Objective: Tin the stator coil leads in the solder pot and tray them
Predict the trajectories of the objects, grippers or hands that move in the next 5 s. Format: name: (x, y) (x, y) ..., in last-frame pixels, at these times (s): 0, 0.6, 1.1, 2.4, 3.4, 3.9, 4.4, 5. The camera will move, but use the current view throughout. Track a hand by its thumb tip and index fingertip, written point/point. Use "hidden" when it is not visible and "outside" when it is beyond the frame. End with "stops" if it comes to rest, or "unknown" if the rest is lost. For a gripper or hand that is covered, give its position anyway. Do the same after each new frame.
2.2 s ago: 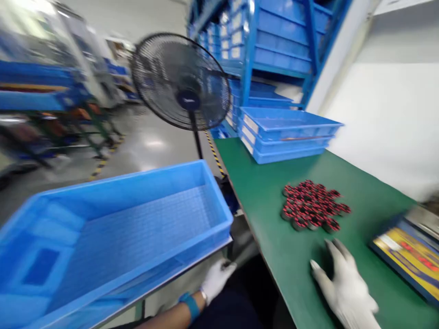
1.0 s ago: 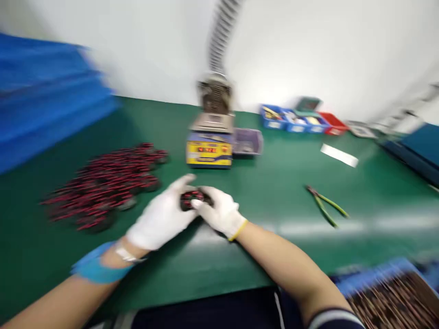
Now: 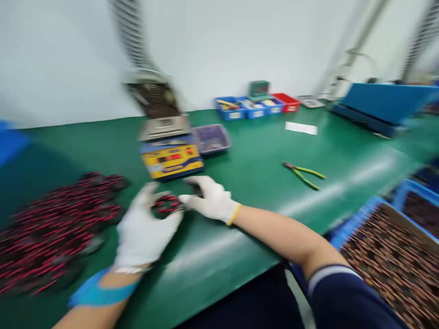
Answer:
black stator coil with red windings: (167, 206) (168, 203) (172, 199) (173, 193) (182, 180) (159, 93) (150, 98) (134, 132)
right hand: (178, 198)/(182, 186) (171, 205)/(172, 192) (176, 203)/(180, 185) (173, 201)/(180, 182) (182, 188)/(188, 170) (162, 105)/(157, 87) (160, 112)/(151, 102) (132, 134)/(133, 119)

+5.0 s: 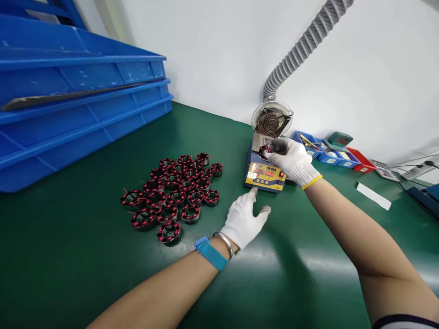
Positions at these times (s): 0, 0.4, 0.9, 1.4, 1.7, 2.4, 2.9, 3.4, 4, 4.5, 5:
black stator coil with red windings: (266, 152) (277, 128) (276, 128) (247, 185) (252, 188) (278, 133) (277, 134) (279, 135) (296, 164) (316, 214) (315, 213)
black stator coil with red windings: (211, 196) (211, 196) (211, 196) (211, 196) (211, 196) (211, 196) (211, 196) (211, 196) (211, 196) (214, 199) (238, 209)
left hand: (266, 208)/(257, 190) (266, 211)/(256, 189) (266, 211)/(259, 191) (253, 199)/(239, 178) (256, 199)/(242, 180) (264, 204)/(251, 184) (264, 205)/(251, 184) (264, 205)/(252, 185) (268, 211)/(258, 189) (238, 205)/(216, 201) (251, 215)/(241, 193)
right hand: (267, 154)/(269, 143) (276, 139)/(277, 123) (277, 137)/(276, 123) (242, 191)/(248, 173) (253, 182)/(253, 180) (274, 138)/(278, 132) (274, 138)/(277, 134) (275, 139)/(279, 133) (296, 166)/(294, 160) (319, 207)/(315, 203) (254, 210)/(251, 201)

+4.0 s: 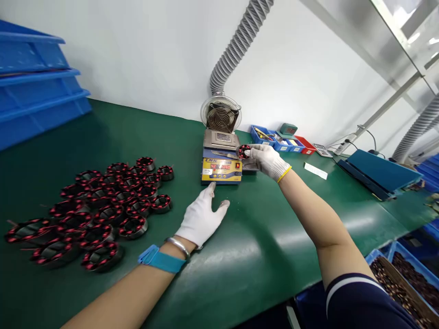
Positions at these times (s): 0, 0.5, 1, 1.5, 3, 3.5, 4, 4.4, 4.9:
black stator coil with red windings: (245, 152) (272, 194) stops
black stator coil with red windings: (160, 203) (165, 204) (198, 208) (203, 213) (214, 200) (216, 195) (235, 131) (228, 122) (230, 121)
left hand: (225, 200)/(214, 183) (190, 202)/(166, 204) (209, 208)/(197, 191) (209, 222)/(209, 196) (210, 200)/(203, 209) (208, 201)/(206, 209) (219, 201)/(218, 198) (219, 202)/(218, 199) (218, 198)/(214, 190)
right hand: (244, 153)/(242, 148) (272, 186)/(270, 184) (211, 203)/(207, 195) (216, 198)/(209, 194) (213, 203)/(215, 188) (216, 198)/(219, 185) (232, 135)/(234, 124) (226, 132)/(226, 124) (223, 126)/(226, 118)

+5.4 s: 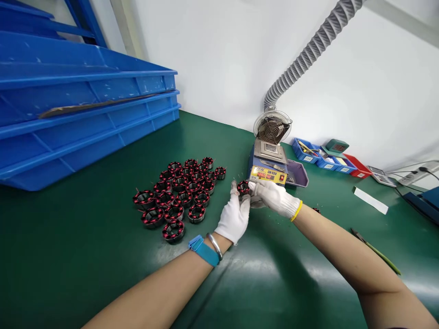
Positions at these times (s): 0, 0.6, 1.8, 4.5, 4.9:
black stator coil with red windings: (244, 188) (281, 143) (284, 135) hidden hidden
black stator coil with red windings: (220, 173) (220, 173) (220, 173) hidden (245, 213)
left hand: (247, 197)/(233, 182) (255, 203)/(245, 185) (255, 206)/(247, 189) (235, 184)/(222, 170) (250, 217)/(245, 212)
right hand: (245, 183)/(243, 187) (279, 147)/(280, 143) (285, 144)/(286, 138) unknown

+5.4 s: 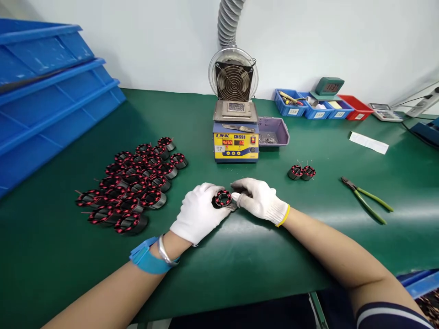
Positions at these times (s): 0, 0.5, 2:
black stator coil with red windings: (222, 198) (224, 194) (238, 169)
left hand: (232, 204)/(224, 192) (221, 199)/(223, 192) (209, 180)/(215, 190)
right hand: (234, 196)/(232, 187) (227, 200)/(229, 180) (238, 173)/(240, 154)

